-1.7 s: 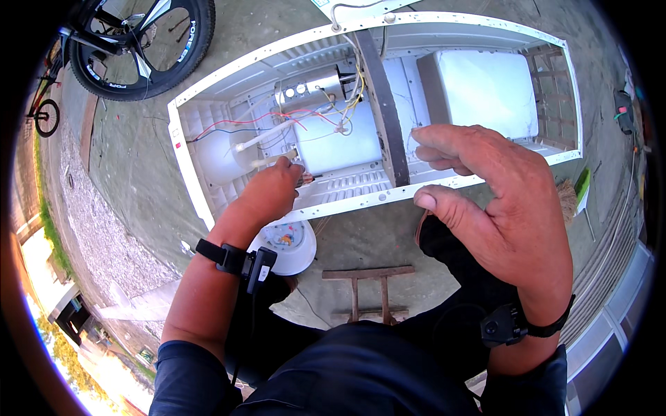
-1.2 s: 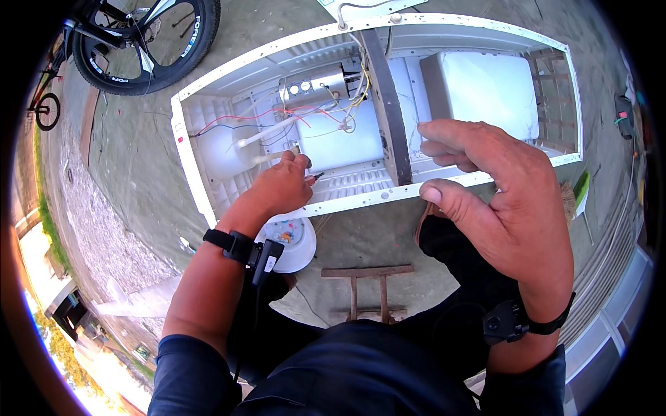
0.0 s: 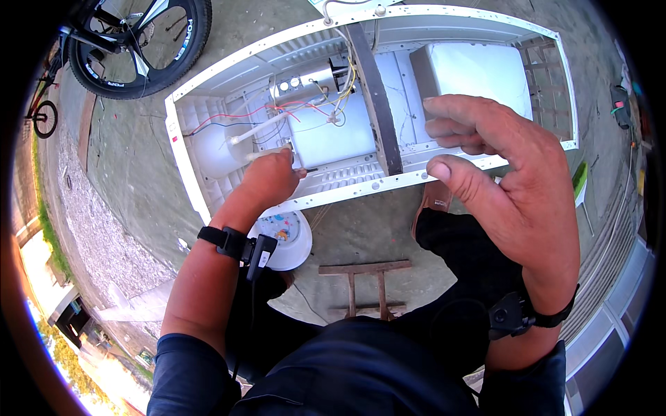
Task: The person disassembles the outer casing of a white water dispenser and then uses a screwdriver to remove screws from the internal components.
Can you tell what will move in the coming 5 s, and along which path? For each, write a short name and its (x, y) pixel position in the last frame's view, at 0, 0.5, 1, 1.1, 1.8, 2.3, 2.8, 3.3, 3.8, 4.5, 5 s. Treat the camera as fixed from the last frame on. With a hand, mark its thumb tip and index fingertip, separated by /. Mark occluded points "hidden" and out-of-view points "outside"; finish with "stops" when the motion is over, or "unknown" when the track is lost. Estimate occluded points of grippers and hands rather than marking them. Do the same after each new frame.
left hand: (304, 174)/(284, 165) (288, 174)/(281, 165) (299, 173)/(285, 162) (301, 173)/(284, 163) (298, 170)/(284, 158) (301, 170)/(285, 157) (297, 171)/(281, 157) (298, 169)/(281, 157) (295, 168)/(282, 154) (297, 169)/(282, 154) (300, 172)/(281, 158)

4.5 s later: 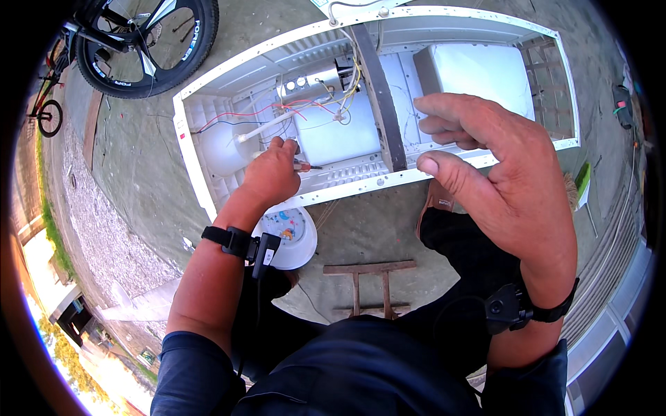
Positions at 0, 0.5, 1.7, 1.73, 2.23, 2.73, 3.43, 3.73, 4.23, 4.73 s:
screwdriver with red and white striped handle: (303, 166) (304, 167) (239, 195) (234, 201) (179, 242) (236, 188) (355, 158) (359, 160) (364, 159) (370, 156)
left hand: (303, 167)/(289, 153) (306, 170)/(288, 157) (195, 202)/(204, 189) (186, 209)/(196, 194) (148, 250)/(153, 237) (220, 200)/(210, 172) (341, 165)/(355, 156) (342, 165)/(363, 157) (348, 161)/(366, 158) (359, 173)/(352, 159)
right hand: (430, 163)/(429, 107) (433, 161)/(430, 105) (350, 191)/(340, 140) (342, 198)/(330, 147) (271, 274)/(262, 249) (386, 149)/(376, 102) (482, 187)/(479, 125) (465, 194)/(470, 129) (459, 195)/(466, 130) (461, 197)/(464, 130)

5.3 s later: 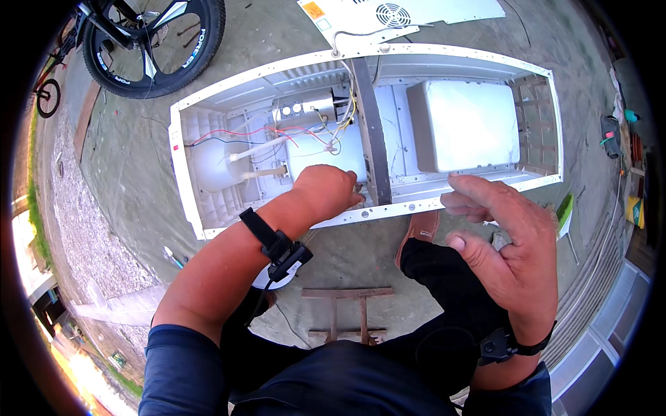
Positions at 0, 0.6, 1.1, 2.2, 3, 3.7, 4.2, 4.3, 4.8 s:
screwdriver with red and white striped handle: (358, 187) (365, 185) (357, 187) (345, 182) (342, 175) (339, 175) (335, 178) (336, 179) (340, 181)
left hand: (359, 199)/(343, 186) (362, 189)/(348, 182) (350, 193)/(343, 180) (348, 190)/(338, 177) (342, 185)/(331, 172) (336, 186)/(330, 168) (336, 188)/(328, 167) (339, 184)/(331, 164) (333, 186)/(327, 166)
right hand: (448, 243)/(459, 178) (459, 239)/(470, 176) (459, 252)/(470, 190) (391, 304)/(388, 276) (395, 301)/(390, 273) (397, 301)/(395, 279) (397, 299)/(394, 277) stops

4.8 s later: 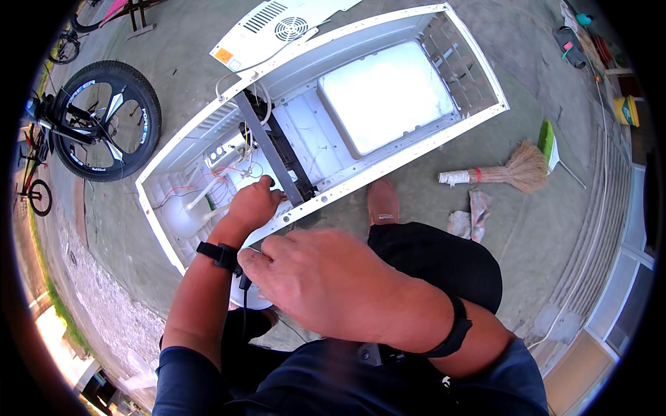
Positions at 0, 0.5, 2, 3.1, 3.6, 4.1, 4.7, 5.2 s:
screwdriver with red and white striped handle: (281, 196) (283, 194) (286, 198) (189, 309) (179, 327) (171, 330) (168, 312) (186, 243)
left hand: (275, 202)/(267, 187) (285, 195)/(271, 187) (284, 197)/(269, 199) (158, 315)/(167, 308) (156, 336)/(160, 329) (153, 339)/(155, 335) (154, 324)/(152, 318) (176, 259)/(162, 230)
right hand: (274, 281)/(263, 260) (288, 259)/(276, 215) (335, 158)/(335, 125) (244, 284)/(241, 266) (209, 316)/(214, 307) (227, 309)/(229, 300) (223, 292)/(217, 272) (388, 15)/outside

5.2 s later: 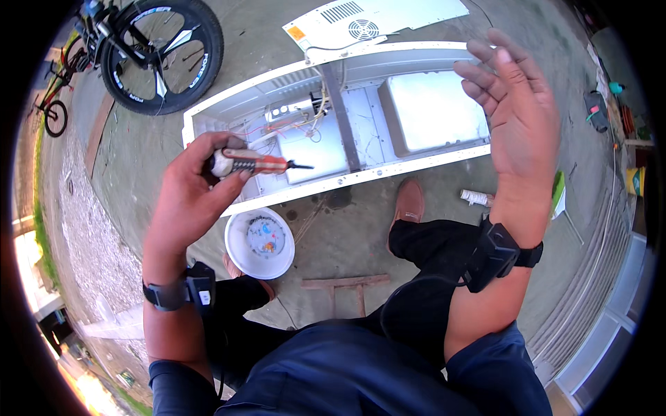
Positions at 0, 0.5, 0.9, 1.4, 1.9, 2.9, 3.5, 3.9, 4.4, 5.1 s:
screwdriver with red and white striped handle: (258, 163) (386, 143) (384, 155) (381, 151) (378, 145) hidden hidden hidden hidden hidden
left hand: (240, 176)/(236, 144) (376, 149)/(383, 136) (371, 161)/(379, 152) (370, 162)/(379, 157) (361, 152)/(372, 143) (355, 166)/(363, 166) (358, 166)/(364, 163) (358, 165)/(364, 165) (375, 170)/(365, 167) (372, 165)/(360, 158)
right hand: (503, 50)/(489, 35) (555, 76)/(535, 51) (529, 61)/(510, 48) (508, 50)/(490, 39) (485, 35)/(468, 27) (497, 40)/(479, 28) (497, 40)/(479, 28) unknown

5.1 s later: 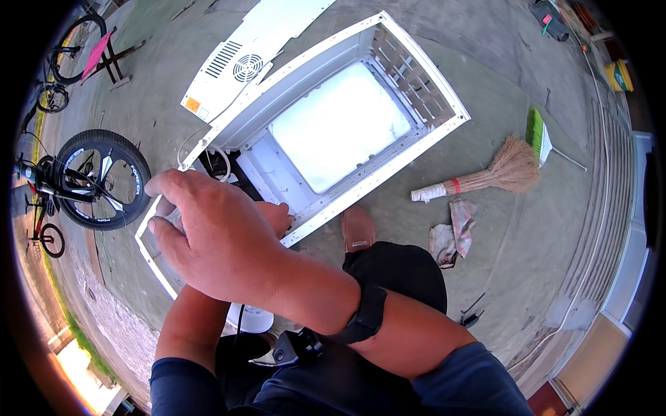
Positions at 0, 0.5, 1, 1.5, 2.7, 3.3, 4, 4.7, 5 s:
left hand: (288, 222)/(276, 219) (282, 221)/(273, 215) (288, 221)/(274, 216) (286, 217)/(274, 209) (281, 217)/(275, 210) (286, 221)/(276, 212) (287, 219)/(285, 201) (286, 221)/(277, 217) (284, 225)/(282, 217)
right hand: (161, 220)/(161, 187) (162, 232)/(164, 198) (164, 235)/(167, 200) (167, 243)/(165, 206) (170, 243)/(166, 203) (171, 251)/(168, 208) (179, 229)/(180, 181) (249, 130)/(252, 90) (255, 127)/(254, 92)

